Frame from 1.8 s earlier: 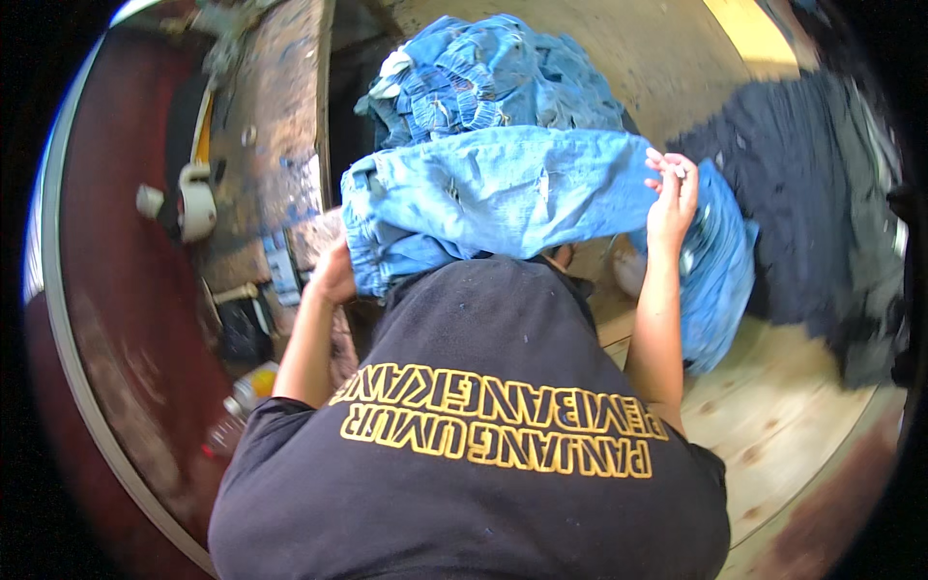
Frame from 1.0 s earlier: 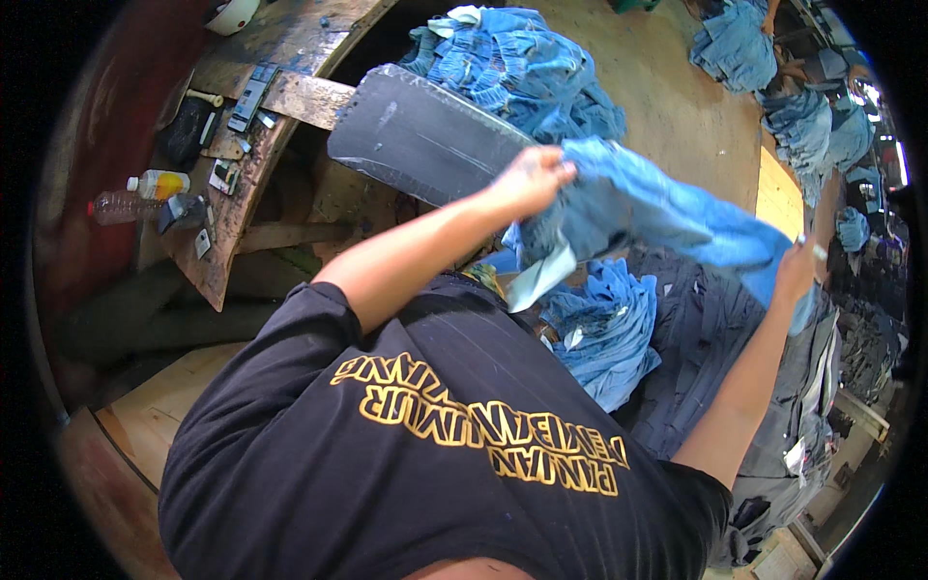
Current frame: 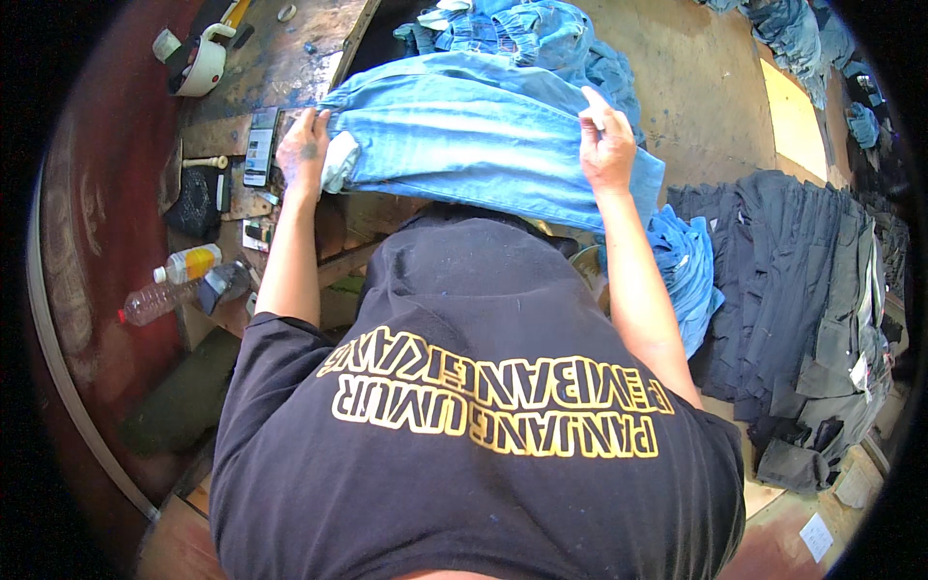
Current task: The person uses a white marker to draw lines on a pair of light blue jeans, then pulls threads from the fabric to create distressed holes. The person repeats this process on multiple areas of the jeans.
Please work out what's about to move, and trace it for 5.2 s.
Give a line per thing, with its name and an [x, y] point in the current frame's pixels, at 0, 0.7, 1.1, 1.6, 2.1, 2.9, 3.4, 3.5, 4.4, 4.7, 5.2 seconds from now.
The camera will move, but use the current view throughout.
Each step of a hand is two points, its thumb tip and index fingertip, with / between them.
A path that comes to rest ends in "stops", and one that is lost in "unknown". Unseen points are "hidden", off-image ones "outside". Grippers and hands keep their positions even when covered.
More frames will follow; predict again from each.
light blue jeans: [478, 138] [500, 158] stops
white marker tool: [599, 113] [548, 205] [548, 182] [547, 188] [546, 164] [547, 168] [536, 197] [541, 185] stops
left hand: [326, 116]/[315, 113] [573, 121]/[545, 125] [562, 114]/[554, 106] [562, 111]/[546, 107] stops
right hand: [585, 111]/[586, 92] [535, 189]/[543, 191] [537, 171]/[548, 161] [541, 170]/[547, 165] [541, 149]/[545, 154] [546, 147]/[547, 154] [531, 178]/[535, 173] [539, 166]/[541, 164] [535, 166]/[536, 168] [537, 168]/[539, 165] [533, 167]/[535, 172]

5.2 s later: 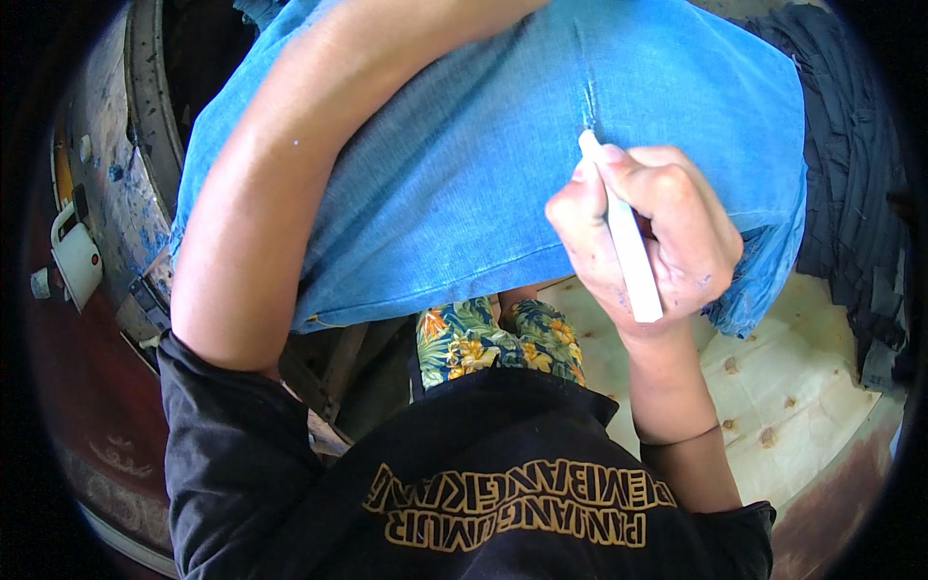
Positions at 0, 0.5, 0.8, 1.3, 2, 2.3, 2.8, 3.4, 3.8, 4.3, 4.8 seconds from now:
light blue jeans: [478, 152] [481, 157] [516, 159] [504, 146] [449, 165] [477, 170] [457, 202] [459, 169] [448, 182] [459, 176] [483, 178]
white marker tool: [622, 228] [622, 249] [767, 204] [633, 287] [700, 191] [632, 248] [589, 136] [589, 275] [575, 173] [598, 225] [609, 267]
left hand: outside outside outside/[470, 20] [596, 60]/[503, 12] [563, 17]/[476, 0] [521, 19]/outside outside outside outside outside outside
right hand: [591, 161]/[607, 181] [591, 184]/[609, 186] [749, 155]/[764, 157] [598, 235]/[625, 228] [643, 118]/[682, 124] [587, 170]/[612, 193] [550, 69]/[574, 94] [555, 200]/[566, 185] [539, 103]/[562, 138] [564, 143]/[583, 172] [577, 183]/[596, 190]

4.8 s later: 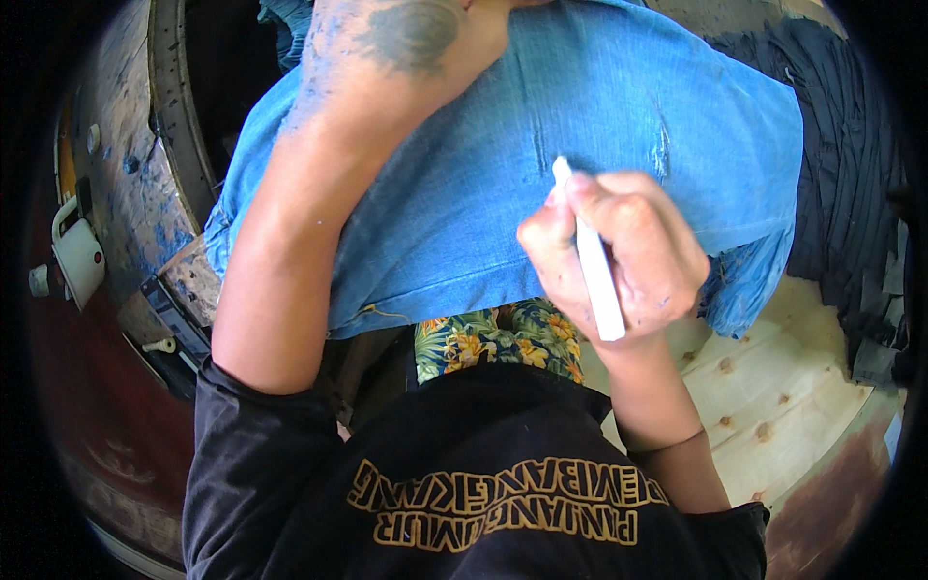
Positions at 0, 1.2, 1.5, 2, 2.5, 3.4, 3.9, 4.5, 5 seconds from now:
light blue jeans: [486, 181] [492, 172] [460, 180] [456, 184] [449, 186] [457, 181] [466, 189] [536, 169] [536, 164]
white marker tool: [590, 251] [606, 257] [644, 254] [575, 186] [551, 220] [571, 210] [574, 223] [789, 185] [754, 258]
left hand: outside [535, 8]/[492, 12] [527, 88]/[462, 81] outside outside outside outside [394, 113]/[372, 29] [563, 49]/[451, 34]
right hand: [563, 184]/[577, 188] [577, 195]/[596, 206] [600, 202]/[630, 200] [541, 118]/[549, 121] [526, 152]/[540, 179] [537, 135]/[549, 155] [542, 155]/[556, 170] [776, 131]/[803, 95] [745, 197]/[741, 155]

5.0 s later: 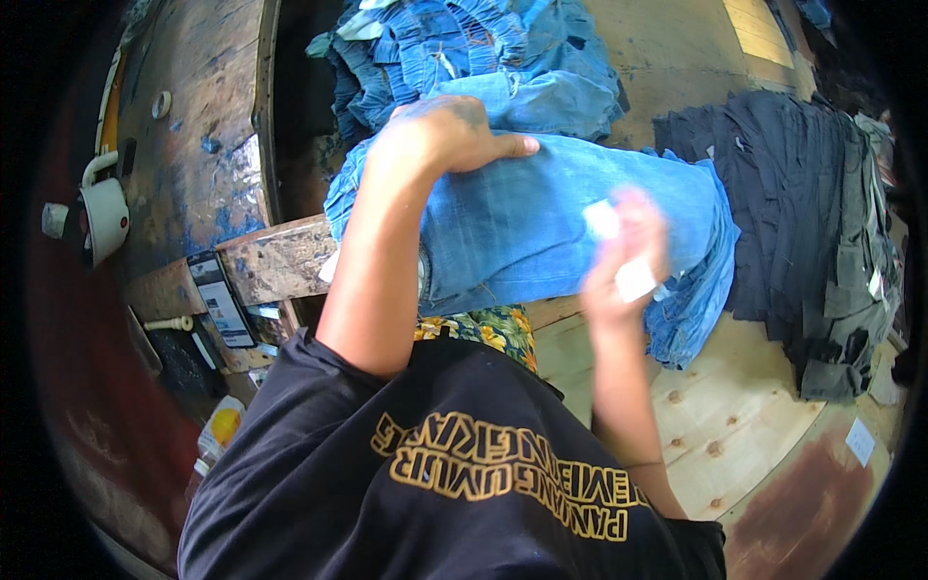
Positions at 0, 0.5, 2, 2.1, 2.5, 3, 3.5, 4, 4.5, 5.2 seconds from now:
light blue jeans: [508, 210] [493, 204] [472, 203] [472, 203] [483, 200] [479, 203] [475, 201] [477, 201] [488, 196] [528, 229]
white marker tool: [621, 254] [510, 269] [514, 220] [513, 224] [513, 257] [508, 245] [509, 241] [507, 248] [516, 253] [564, 222]
left hand: [528, 150]/[468, 126] [505, 134]/[488, 121] [515, 115]/[506, 100] [518, 114]/[510, 98] [511, 111]/[503, 101] [509, 108]/[500, 102] [511, 105]/[499, 97] [516, 111]/[505, 104] [508, 111]/[495, 100] [464, 199]/[463, 195]
right hand: [612, 223]/[614, 203] [499, 246]/[500, 230] [504, 194]/[504, 183] [504, 197]/[504, 186] [507, 229]/[507, 218] [502, 217]/[500, 207] [500, 214]/[502, 208] [495, 218]/[499, 211] [505, 227]/[507, 217] [548, 210]/[548, 204]

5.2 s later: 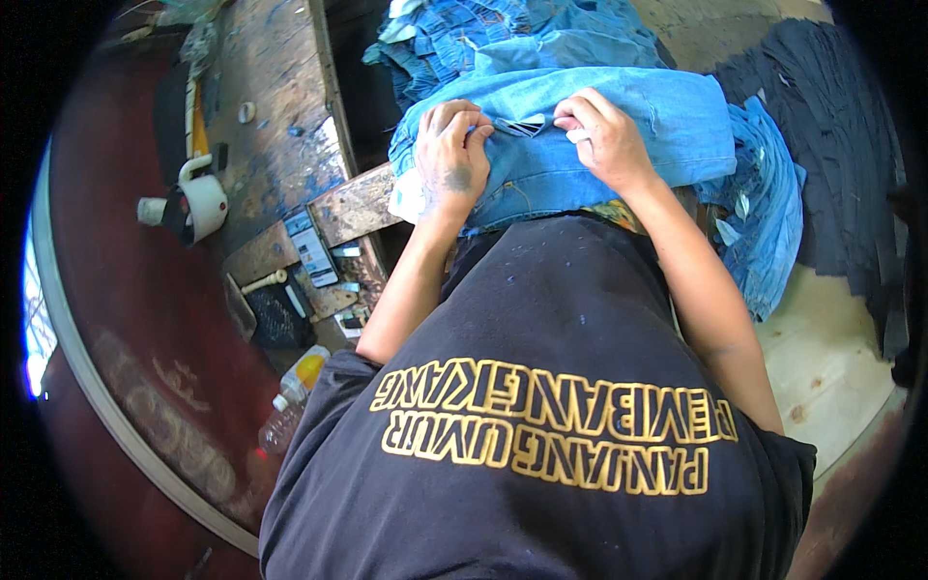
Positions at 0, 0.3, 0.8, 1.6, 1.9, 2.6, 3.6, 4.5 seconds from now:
light blue jeans: [548, 145] [545, 142] [516, 135] [530, 146] [535, 140] [538, 142] [541, 150] [546, 144]
white marker tool: [579, 135] [585, 132] [569, 132] [573, 175] [582, 173] [571, 177] [587, 189] [593, 190]
left hand: [490, 129]/[488, 125] [499, 136]/[495, 133] [485, 161]/[468, 149] [526, 181]/[511, 194] [510, 176]/[503, 226] [506, 190]/[494, 239] [514, 204]/[511, 240] [538, 185]/[530, 199]
right hand: [563, 128]/[559, 121] [558, 132]/[555, 123] [536, 155]/[536, 152] [535, 180]/[540, 187] [543, 180]/[538, 185] [541, 181]/[540, 188] [549, 197]/[548, 200] [556, 193]/[550, 196]

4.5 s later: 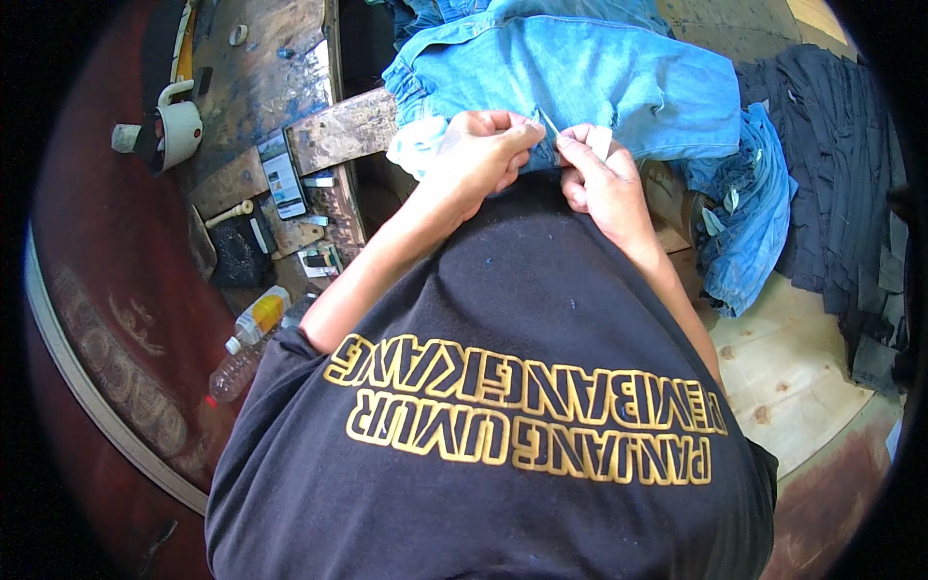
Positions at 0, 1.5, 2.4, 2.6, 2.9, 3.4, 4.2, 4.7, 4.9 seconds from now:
white marker tool: [600, 142] hidden [625, 98] [619, 97] [627, 92] [620, 84] [609, 88] [600, 84] [596, 82]
left hand: [542, 127]/[531, 141] [531, 108]/[533, 68] [561, 101]/[550, 92] [566, 86]/[563, 90] [551, 89]/[557, 95] [557, 96]/[549, 97] [549, 80]/[547, 88] stops
right hand: [561, 138]/[553, 141] [575, 131]/[568, 118] [598, 90]/[593, 82] [596, 88]/[591, 80] [595, 86]/[595, 80] [594, 82]/[594, 76] [573, 92]/[567, 97] [564, 92]/[563, 95] [562, 93]/[562, 96]

